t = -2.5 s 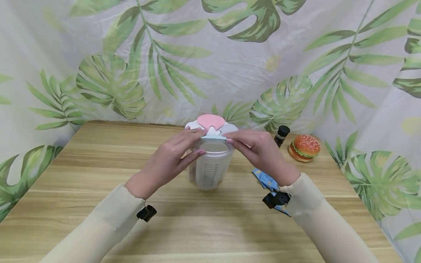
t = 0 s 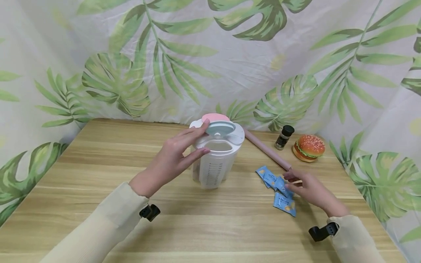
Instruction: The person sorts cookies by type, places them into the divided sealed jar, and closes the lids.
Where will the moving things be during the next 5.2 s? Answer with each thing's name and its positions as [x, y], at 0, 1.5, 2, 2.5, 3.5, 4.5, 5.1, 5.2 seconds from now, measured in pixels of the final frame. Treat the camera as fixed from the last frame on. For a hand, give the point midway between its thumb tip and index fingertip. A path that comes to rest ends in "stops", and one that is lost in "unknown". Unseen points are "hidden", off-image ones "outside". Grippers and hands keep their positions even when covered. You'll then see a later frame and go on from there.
blue cookie packet: [284, 187] [283, 177] [263, 151] [236, 136] [218, 152] [210, 175] stops
right hand: [274, 179] [277, 171] [260, 148] [238, 135] [218, 153] [226, 151] [254, 167] [258, 170]

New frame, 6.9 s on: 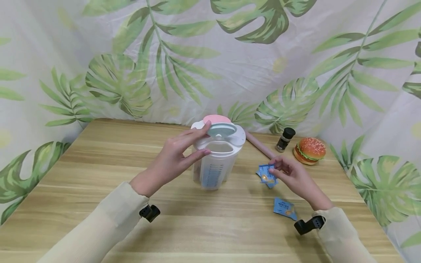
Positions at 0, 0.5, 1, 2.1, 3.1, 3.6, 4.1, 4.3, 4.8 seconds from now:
blue cookie packet: [267, 174] [255, 153] [234, 141] [218, 153] [213, 173] hidden hidden hidden hidden
right hand: [261, 167] [254, 150] [235, 140] [219, 154] [220, 154] [245, 147] [255, 165] [256, 171] [257, 171]

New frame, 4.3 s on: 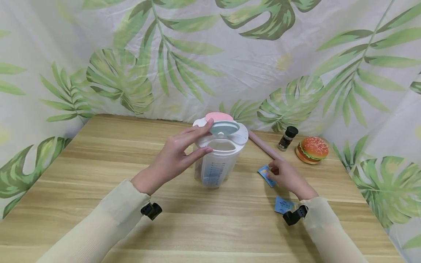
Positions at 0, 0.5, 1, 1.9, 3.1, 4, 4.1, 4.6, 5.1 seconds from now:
blue cookie packet: [267, 175] [268, 175] [272, 179] [268, 151] [234, 135] [224, 144] [223, 146] [220, 152] [214, 170]
right hand: [258, 170] [258, 170] [262, 171] [264, 145] [234, 134] [223, 148] [223, 150] stops

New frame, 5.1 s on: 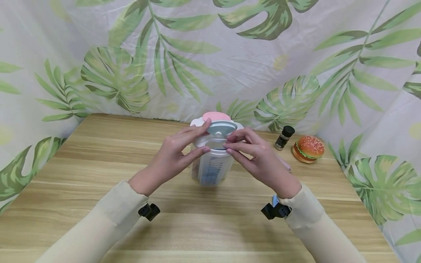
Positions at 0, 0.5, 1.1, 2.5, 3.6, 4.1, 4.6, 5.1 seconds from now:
blue cookie packet: [275, 201] [275, 201] [275, 201] [280, 202] [254, 134] [232, 133] [223, 145] [219, 151]
right hand: [219, 152] [226, 151] [260, 174] [266, 192] [252, 130] [232, 132] [219, 145] [218, 152]

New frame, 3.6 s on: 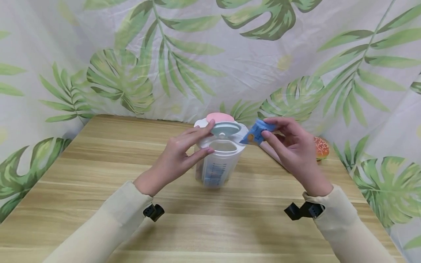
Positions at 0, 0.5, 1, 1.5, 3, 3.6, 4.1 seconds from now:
light blue jar lid flap: [226, 129] [224, 129] [226, 129] [226, 130] [224, 130] [225, 136] [224, 144]
blue cookie packet: [258, 132] [235, 132] [226, 144] [222, 150] [214, 172] hidden hidden
right hand: [256, 130] [235, 131] [222, 145] [221, 152] [229, 130] [228, 141] [227, 149]

